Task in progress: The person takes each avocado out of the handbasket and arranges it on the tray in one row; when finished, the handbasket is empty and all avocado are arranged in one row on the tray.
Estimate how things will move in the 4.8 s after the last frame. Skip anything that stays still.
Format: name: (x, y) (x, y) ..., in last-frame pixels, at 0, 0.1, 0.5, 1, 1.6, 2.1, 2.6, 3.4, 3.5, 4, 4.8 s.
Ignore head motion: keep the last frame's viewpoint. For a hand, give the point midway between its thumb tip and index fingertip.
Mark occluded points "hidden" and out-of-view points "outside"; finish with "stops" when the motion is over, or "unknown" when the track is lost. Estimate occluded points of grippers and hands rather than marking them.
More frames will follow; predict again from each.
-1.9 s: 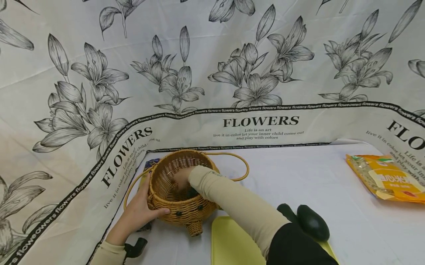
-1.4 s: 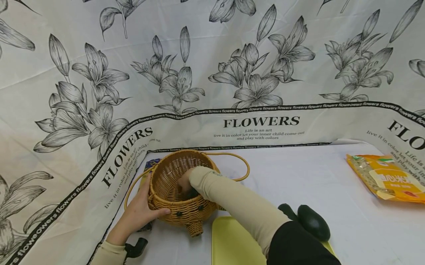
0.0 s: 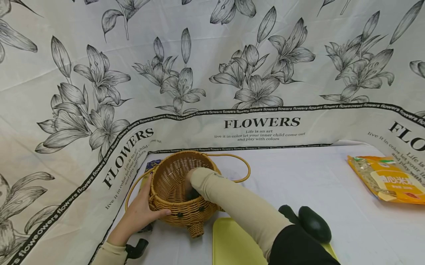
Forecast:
dark green avocado: hidden hidden (186, 186) (180, 169) (191, 156) (208, 147) (220, 151) (238, 170) (240, 172) (242, 192) (239, 214)
right hand: (196, 193) (194, 191) (185, 178) (179, 168) (188, 152) (207, 137) (222, 144) (237, 167) (239, 171) (241, 189) (238, 210)

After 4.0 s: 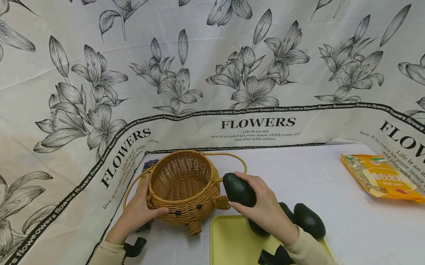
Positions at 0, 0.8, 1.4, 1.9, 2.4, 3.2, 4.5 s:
dark green avocado: (240, 190) (236, 211) (233, 215) (231, 217) (233, 218) (235, 220) (228, 223)
right hand: (238, 187) (236, 208) (234, 213) (234, 215) (234, 214) (235, 217) (232, 214)

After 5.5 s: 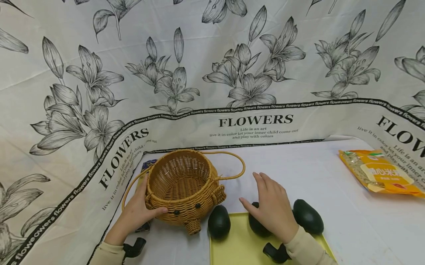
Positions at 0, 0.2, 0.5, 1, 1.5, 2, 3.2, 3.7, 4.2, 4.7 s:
right hand: (254, 186) (256, 183) (257, 180) (257, 176) (249, 170) (233, 163) (201, 152) (187, 145) (178, 150) (175, 148)

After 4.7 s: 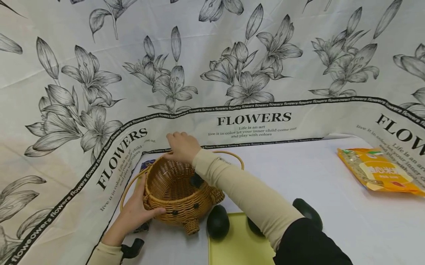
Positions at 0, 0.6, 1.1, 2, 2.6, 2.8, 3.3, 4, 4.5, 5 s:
right hand: (173, 147) (169, 161) (168, 167) (171, 191) (182, 200) (188, 202) (195, 201) (192, 198) (185, 193) (177, 181)

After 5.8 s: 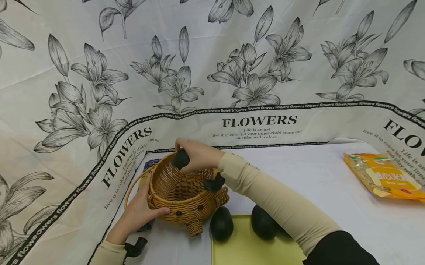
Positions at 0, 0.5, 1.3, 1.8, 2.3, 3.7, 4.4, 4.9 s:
dark green avocado: (222, 225) (222, 225) (222, 225) (222, 225) (222, 225) (240, 217) (240, 217) (243, 213)
dark green avocado: (183, 158) (204, 162) (206, 223) (194, 245) (200, 241) (215, 231) (217, 237) (219, 228)
right hand: (186, 161) (203, 162) (206, 224) (195, 249) (201, 243) (215, 226) (216, 236) (218, 224)

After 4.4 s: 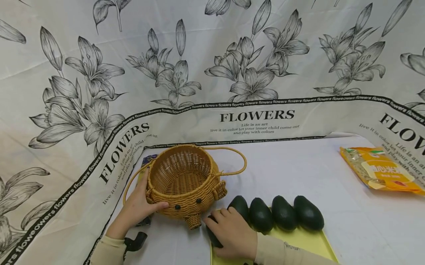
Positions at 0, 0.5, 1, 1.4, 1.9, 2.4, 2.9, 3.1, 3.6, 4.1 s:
dark green avocado: (216, 230) (217, 222) stops
right hand: (215, 230) (216, 218) (217, 217) (217, 219) (242, 204) (317, 194) (317, 206) (318, 208) (319, 207) (324, 204)

